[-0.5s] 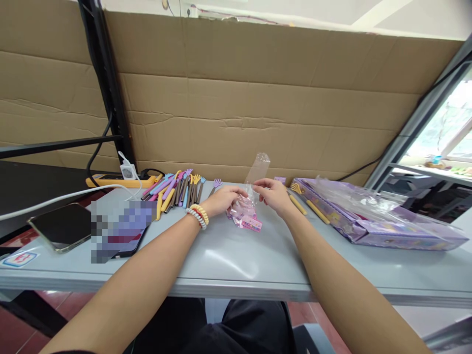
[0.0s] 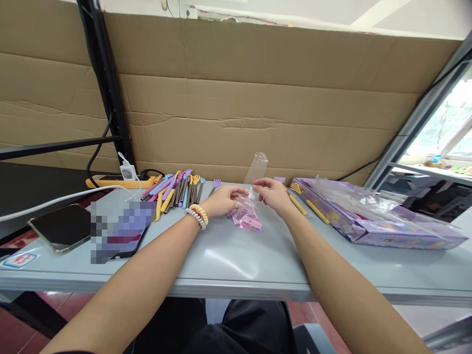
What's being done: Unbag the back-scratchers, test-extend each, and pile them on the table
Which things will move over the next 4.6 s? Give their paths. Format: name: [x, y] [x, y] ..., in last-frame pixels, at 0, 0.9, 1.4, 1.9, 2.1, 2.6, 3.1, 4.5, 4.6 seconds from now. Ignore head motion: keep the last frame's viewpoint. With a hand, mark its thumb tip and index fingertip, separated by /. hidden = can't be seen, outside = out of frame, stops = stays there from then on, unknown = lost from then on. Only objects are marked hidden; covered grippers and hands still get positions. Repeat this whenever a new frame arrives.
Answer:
empty clear plastic bag: [255, 174] [254, 171] [354, 158] hidden hidden hidden hidden hidden hidden
clear plastic bag with pink header card: [290, 194] [290, 194] [290, 194] [290, 194] [290, 194] [290, 194] [290, 194] [277, 195] [275, 193]
yellow telescopic back-scratcher: [291, 198] [291, 198] [291, 198] [291, 198] [291, 198] [291, 198] [291, 198] [280, 197] [278, 196]
left hand: [240, 207]/[250, 197] [231, 197]/[244, 195] [230, 193]/[241, 182] [231, 193]/[241, 185] [232, 194]/[241, 186] [233, 200]/[240, 197] [239, 211]/[236, 206] [243, 211]/[236, 209] unknown
right hand: [253, 188]/[253, 186] [254, 192]/[248, 185] [321, 174]/[333, 166] unknown

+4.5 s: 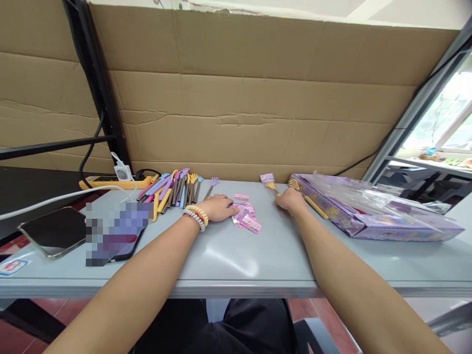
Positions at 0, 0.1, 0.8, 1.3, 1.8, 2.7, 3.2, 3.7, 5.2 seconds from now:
clear plastic bag with pink header card: [276, 192] [274, 190] [245, 173] [239, 184] [221, 175] [218, 172] [220, 173] [221, 174] [225, 181]
yellow telescopic back-scratcher: [278, 194] [276, 193] [254, 180] [246, 188] [225, 176] [224, 174] [226, 175] [232, 172] [247, 188]
yellow handle grip: hidden hidden [261, 188] [256, 196] [240, 186] [240, 181] [244, 182] [250, 178] [258, 194]
right hand: [277, 201]/[282, 197] [275, 201]/[278, 200] [254, 192]/[254, 192] [251, 203]/[248, 202] [252, 200]/[254, 199] [253, 191]/[255, 194] [255, 191]/[259, 194] [264, 182]/[267, 187] [256, 201]/[256, 198]

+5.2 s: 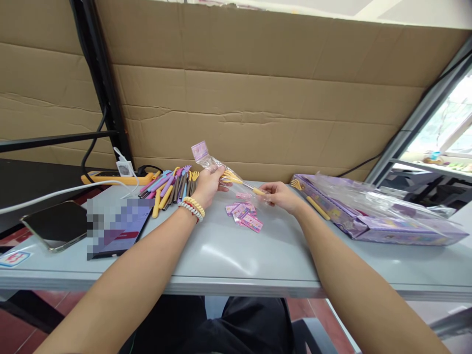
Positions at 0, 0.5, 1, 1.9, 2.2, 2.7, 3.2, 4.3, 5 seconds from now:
clear plastic bag with pink header card: [227, 179] [215, 171] [240, 183] [245, 183] [245, 183] [247, 188] [245, 184] hidden [254, 208]
yellow telescopic back-scratcher: [249, 187] [260, 185] [277, 172] [271, 175] [269, 175] [267, 177] [267, 176] hidden [253, 179]
yellow handle grip: [260, 193] [270, 191] [278, 182] [273, 185] [272, 186] [270, 188] [271, 187] hidden hidden
left hand: [225, 168]/[226, 171] [210, 161]/[210, 164] [231, 166]/[227, 169] [224, 162]/[226, 167] [224, 163]/[227, 170] [223, 160]/[226, 170] [217, 158]/[221, 168] [233, 180]/[229, 171] [247, 189]/[237, 164]
right hand: [258, 200]/[258, 197] [260, 196]/[269, 198] [263, 180]/[267, 192] [257, 201]/[277, 195] stops

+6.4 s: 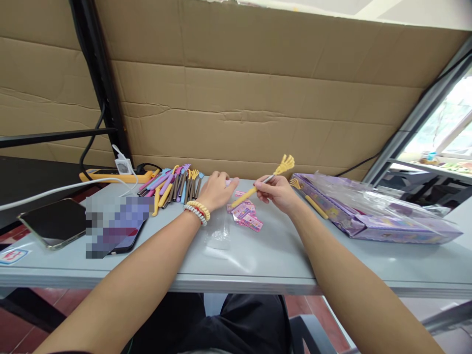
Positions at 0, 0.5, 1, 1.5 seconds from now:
yellow telescopic back-scratcher: [262, 184] [258, 180] [254, 181] [250, 186]
yellow handle grip: [243, 198] [246, 185] hidden hidden
left hand: [236, 182]/[229, 182] [246, 188]/[252, 181] [245, 185]/[246, 189] [242, 190]/[244, 192]
right hand: [255, 184]/[256, 187] [258, 175]/[251, 186] [266, 167]/[265, 179] [257, 183]/[260, 180]

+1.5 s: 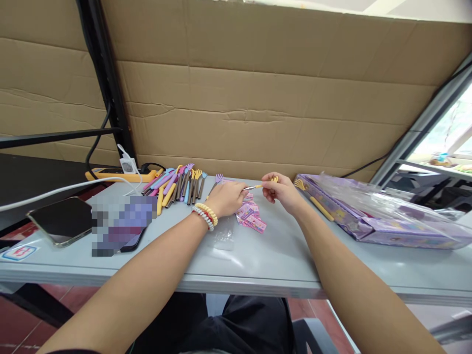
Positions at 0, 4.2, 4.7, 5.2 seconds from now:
yellow telescopic back-scratcher: [254, 187] hidden hidden [381, 148]
left hand: [246, 191]/[248, 192] [209, 165]/[208, 160] [201, 165]/[203, 166] [218, 170]/[219, 169]

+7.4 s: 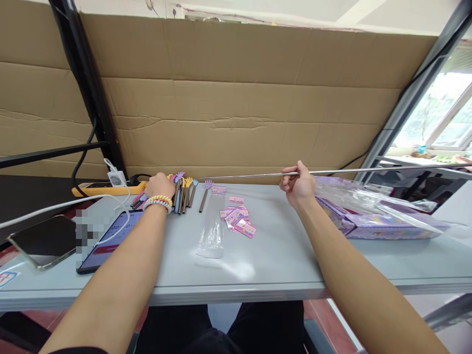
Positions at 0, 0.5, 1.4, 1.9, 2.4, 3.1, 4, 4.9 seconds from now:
yellow telescopic back-scratcher: [339, 171] [338, 171] [279, 181] [260, 171] [233, 189] [256, 183] [262, 209] [262, 211]
left hand: [170, 181]/[167, 182] [219, 188]/[221, 175] [187, 183]/[186, 186] [202, 182]/[200, 178] [224, 191]/[224, 182] [237, 198]/[238, 189] [226, 206]/[220, 205] [222, 202]/[220, 202]
right hand: [299, 157]/[287, 172] [297, 157]/[286, 172] [388, 167]/[360, 171] [327, 158]/[321, 167] [247, 180]/[248, 194] [250, 185]/[252, 191] [257, 207]/[265, 211] [254, 209]/[265, 212]

